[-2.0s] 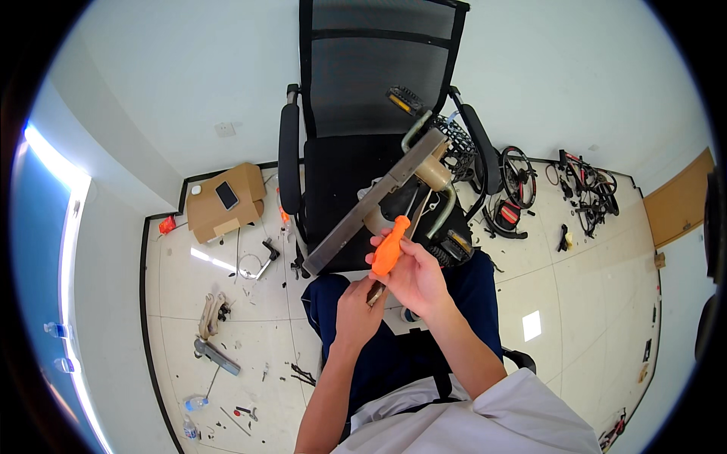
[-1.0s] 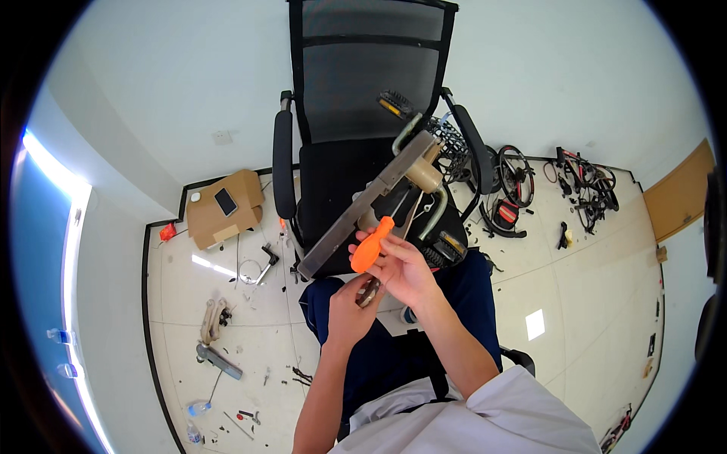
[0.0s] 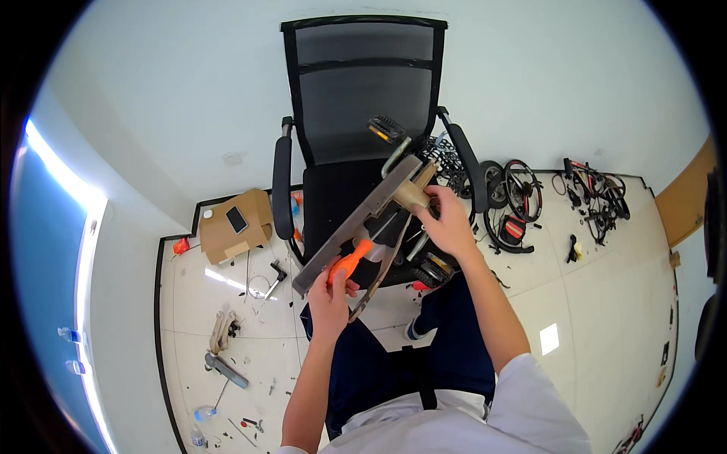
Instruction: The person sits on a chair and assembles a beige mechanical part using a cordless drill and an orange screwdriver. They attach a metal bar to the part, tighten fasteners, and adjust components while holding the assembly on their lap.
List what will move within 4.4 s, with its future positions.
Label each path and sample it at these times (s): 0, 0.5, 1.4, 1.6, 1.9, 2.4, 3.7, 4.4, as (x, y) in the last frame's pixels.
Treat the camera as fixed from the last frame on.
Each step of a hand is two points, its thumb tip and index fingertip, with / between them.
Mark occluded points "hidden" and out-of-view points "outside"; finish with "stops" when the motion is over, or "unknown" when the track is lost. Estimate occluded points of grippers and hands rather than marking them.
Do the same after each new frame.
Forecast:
orange-handled screwdriver: (358, 253) (357, 251) (364, 256) (361, 255) (362, 257) (344, 284) stops
left hand: (339, 270)/(342, 259) (352, 266)/(344, 249) (367, 267)/(357, 253) (362, 258)/(364, 263) (364, 265)/(359, 260) (347, 290)/(339, 281) stops
right hand: (418, 207)/(429, 193) (389, 199)/(401, 185) (389, 194)/(400, 189) (388, 193)/(398, 184) (392, 195)/(402, 188) (391, 194)/(400, 184) (397, 190)/(407, 190) (397, 189)/(406, 189)

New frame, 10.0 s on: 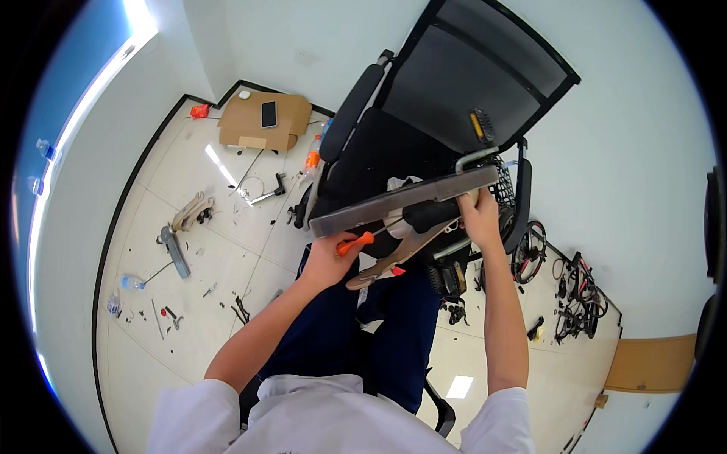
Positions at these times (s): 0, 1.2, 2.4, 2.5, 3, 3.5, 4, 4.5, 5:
orange-handled screwdriver: (362, 241) (372, 257) (365, 259) (365, 259) (365, 259) (367, 249) (367, 246) stops
beige bike frame with chain guard and pedals: (421, 211) (438, 208) (428, 213) stops
left hand: (360, 245)/(357, 238) (368, 265)/(369, 255) (365, 266)/(365, 257) (364, 265)/(362, 256) (364, 265)/(361, 256) (367, 254)/(363, 244) (368, 252)/(365, 242) (365, 256)/(361, 238) (364, 246)/(365, 241)
right hand: (461, 191)/(467, 189) (482, 187)/(490, 179) (467, 192)/(474, 191) stops

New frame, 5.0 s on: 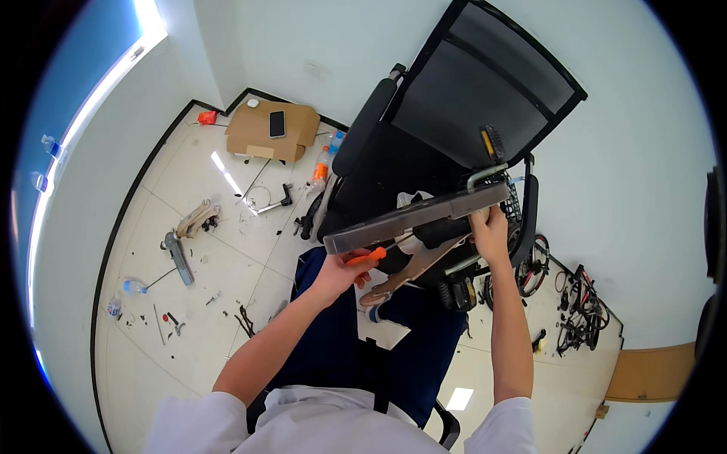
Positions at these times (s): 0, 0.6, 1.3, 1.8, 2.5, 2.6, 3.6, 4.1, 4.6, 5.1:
left hand: (373, 260)/(373, 256) (366, 254)/(372, 257) (371, 257)/(372, 256) (373, 261)/(374, 258) (369, 262)/(370, 256) (368, 261)/(370, 257) (372, 259)/(374, 259) (367, 254)/(370, 263) (366, 263)/(359, 255) (349, 275)/(349, 257)
right hand: (471, 209)/(477, 206) (470, 208)/(476, 206) (470, 205)/(474, 208) (471, 205)/(476, 208) (469, 207)/(474, 205) (467, 207)/(473, 204) (477, 283)/(482, 273) (363, 310)/(355, 301) (362, 277)/(348, 262) (362, 266)/(347, 255)

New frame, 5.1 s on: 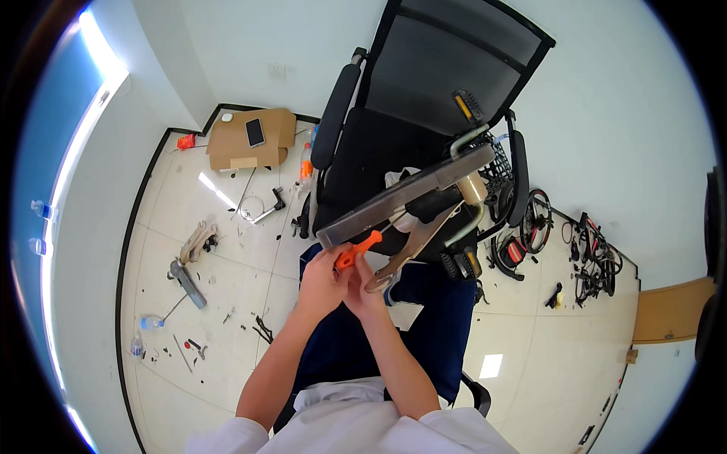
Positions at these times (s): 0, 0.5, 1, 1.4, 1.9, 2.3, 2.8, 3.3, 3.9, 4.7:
left hand: (351, 265)/(347, 247) (344, 250)/(343, 257) (338, 248)/(338, 252) (341, 261)/(335, 244) (338, 261)/(333, 246) (337, 251)/(339, 252) (340, 253)/(341, 250) (338, 240)/(344, 262) (347, 254)/(345, 270) (342, 249)/(338, 263)
right hand: (362, 253)/(345, 245) (358, 251)/(346, 242) (358, 250)/(340, 244) (347, 251)/(338, 240) (344, 251)/(331, 244) (351, 250)/(339, 242) (351, 248)/(339, 243) (362, 257)/(345, 250) (362, 254)/(343, 243) (358, 244)/(338, 240)

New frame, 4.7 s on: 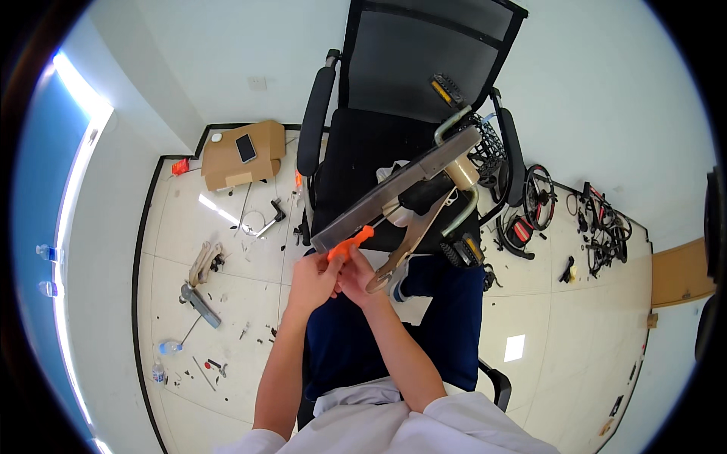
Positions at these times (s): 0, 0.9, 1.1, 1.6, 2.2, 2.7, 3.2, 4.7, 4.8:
left hand: (340, 251)/(339, 265) (335, 244)/(338, 267) (336, 247)/(336, 263) (329, 245)/(335, 267) (336, 254)/(337, 262) (333, 253)/(333, 261) (329, 247)/(338, 271) (333, 253)/(329, 250) (331, 249)/(329, 249)
right hand: (357, 243)/(336, 242) (355, 245)/(336, 244) (350, 250)/(337, 245) (352, 255)/(338, 241) (351, 253)/(341, 241) (346, 253)/(337, 247) (348, 260)/(336, 251) (346, 254)/(341, 244) (345, 253)/(341, 242)

